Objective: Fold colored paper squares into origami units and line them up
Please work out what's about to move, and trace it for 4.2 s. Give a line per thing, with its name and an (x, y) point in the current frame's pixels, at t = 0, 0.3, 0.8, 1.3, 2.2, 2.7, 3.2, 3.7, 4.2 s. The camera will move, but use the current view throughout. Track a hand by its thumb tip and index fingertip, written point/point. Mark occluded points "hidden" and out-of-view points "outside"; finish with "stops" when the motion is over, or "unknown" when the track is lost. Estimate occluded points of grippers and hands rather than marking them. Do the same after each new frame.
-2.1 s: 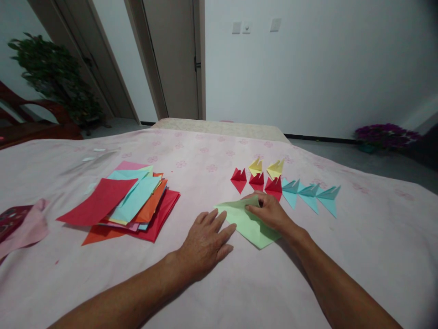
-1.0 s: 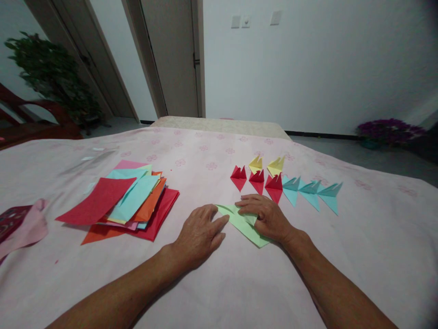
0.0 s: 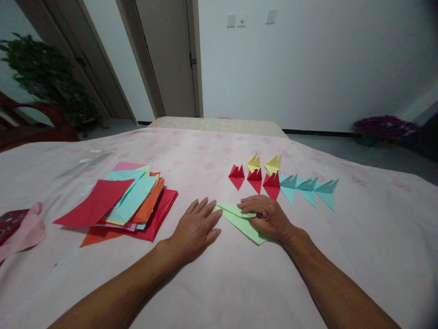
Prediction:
light green paper square: (244, 223) (245, 223) (245, 223) (246, 224) (252, 222) (234, 215) (228, 211) stops
left hand: (218, 230)/(222, 213) (217, 228)/(221, 214) (217, 225)/(219, 211) (224, 228)/(225, 207) (223, 226)/(225, 208) (212, 213)/(217, 207) (204, 205)/(213, 204) (207, 205)/(215, 205) (208, 203)/(215, 204)
right hand: (253, 215)/(243, 215) (253, 216)/(244, 217) (254, 217)/(244, 217) (256, 218)/(243, 218) (272, 201)/(257, 197) (247, 217)/(238, 217) (232, 218)/(237, 216) (232, 220)/(236, 213) (232, 223)/(237, 213)

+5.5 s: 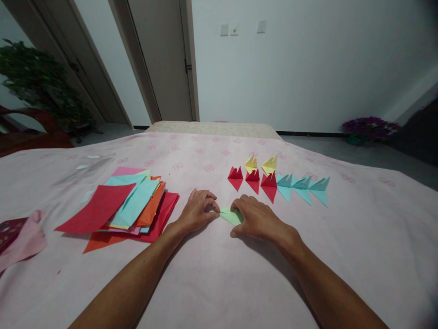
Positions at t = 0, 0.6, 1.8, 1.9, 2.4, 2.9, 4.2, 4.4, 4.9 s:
right hand: (234, 235)/(235, 213) (238, 221)/(240, 220) (240, 217)/(242, 220) (240, 216)/(241, 220) (240, 217)/(242, 220) (240, 213)/(242, 216) (239, 221)/(242, 222) (239, 220)/(241, 222) (236, 217)/(242, 221)

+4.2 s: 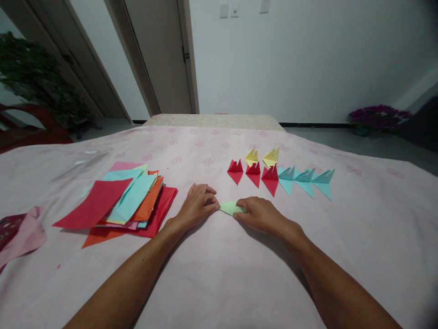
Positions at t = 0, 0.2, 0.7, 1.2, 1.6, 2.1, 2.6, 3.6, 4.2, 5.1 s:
light green paper square: (231, 208) (231, 208) (230, 208) (229, 207) (232, 206) (239, 209) (244, 212) (257, 212) (261, 212) (253, 219)
left hand: (218, 206)/(217, 207) (218, 205)/(216, 208) (215, 204)/(214, 206) (211, 201)/(212, 199) (214, 220)/(230, 212) (220, 224)/(230, 213) (222, 228)/(231, 217) (213, 236)/(219, 215) (232, 227)/(232, 205) (239, 237)/(250, 221)
right hand: (238, 215)/(241, 216) (238, 214)/(241, 216) (235, 211)/(241, 215) (235, 214)/(240, 213) (234, 214)/(240, 213) (240, 218)/(248, 214) (249, 228)/(256, 220) (229, 235)/(230, 207) (229, 234)/(232, 207) (266, 222)/(263, 210)

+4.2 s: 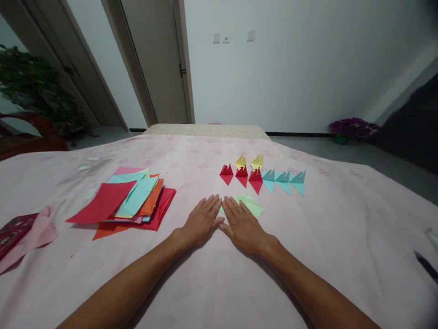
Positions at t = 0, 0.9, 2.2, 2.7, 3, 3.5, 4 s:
light green paper square: (246, 206) (240, 211) (223, 213) (226, 214) (227, 214) (227, 209) (230, 212)
left hand: (223, 219)/(223, 202) (228, 225)/(237, 211) (199, 218)/(209, 217) (200, 222)/(210, 215) (200, 220)/(208, 214) (205, 216)/(208, 213) (204, 210)/(205, 209)
right hand: (221, 225)/(223, 204) (251, 214)/(248, 204) (232, 229)/(230, 229) (242, 219)/(232, 220) (237, 232)/(233, 230) (233, 223)/(237, 231) (239, 217)/(251, 231)

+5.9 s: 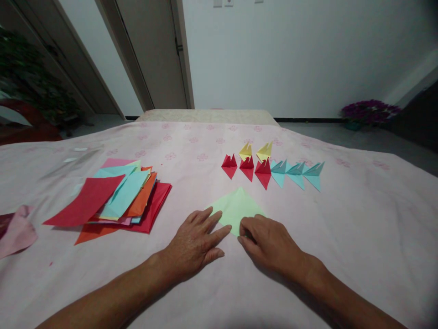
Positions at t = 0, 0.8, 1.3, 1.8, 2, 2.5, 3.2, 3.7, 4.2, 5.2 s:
light green paper square: (237, 211) (256, 217) (257, 220) (253, 224) (253, 225) (252, 226) (253, 228) (251, 230) (235, 212) (247, 227)
left hand: (222, 254)/(231, 228) (239, 253)/(246, 223) (237, 241)/(244, 219) (229, 232)/(234, 211) (227, 230)/(233, 210) (226, 229)/(231, 209) (229, 230)/(232, 210) (232, 246)/(243, 217) (233, 248)/(240, 220) (248, 212)/(248, 193)
right hand: (247, 235)/(248, 240) (262, 206)/(257, 201) (255, 204)/(252, 202) (263, 212)/(247, 210) (264, 216)/(247, 213) (259, 217)/(245, 215) (262, 220)/(248, 218) (272, 233)/(257, 230) (238, 220)/(239, 200) (244, 241)/(251, 214)

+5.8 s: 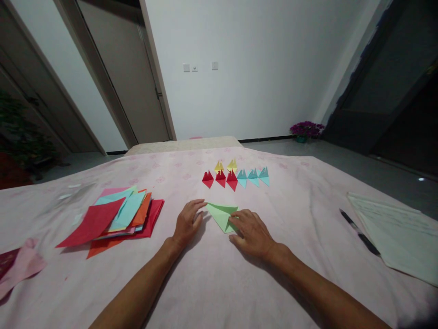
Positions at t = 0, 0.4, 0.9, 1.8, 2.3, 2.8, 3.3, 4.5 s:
light green paper square: (223, 217) (218, 211) (210, 215) (212, 207) (213, 208) (214, 209) (214, 211) (214, 207)
left hand: (201, 213)/(206, 204) (209, 231)/(217, 219) (192, 214)/(195, 217) (191, 218)/(195, 214) (193, 215)/(195, 217) (193, 214)/(194, 217) (191, 208)/(194, 211) (194, 216)/(195, 217)
right hand: (234, 237)/(229, 224) (221, 245)/(214, 224) (221, 225)/(218, 228) (217, 216)/(220, 222) (220, 218)/(222, 224) (224, 219)/(229, 224) (226, 217)/(222, 224) (225, 210)/(233, 216)

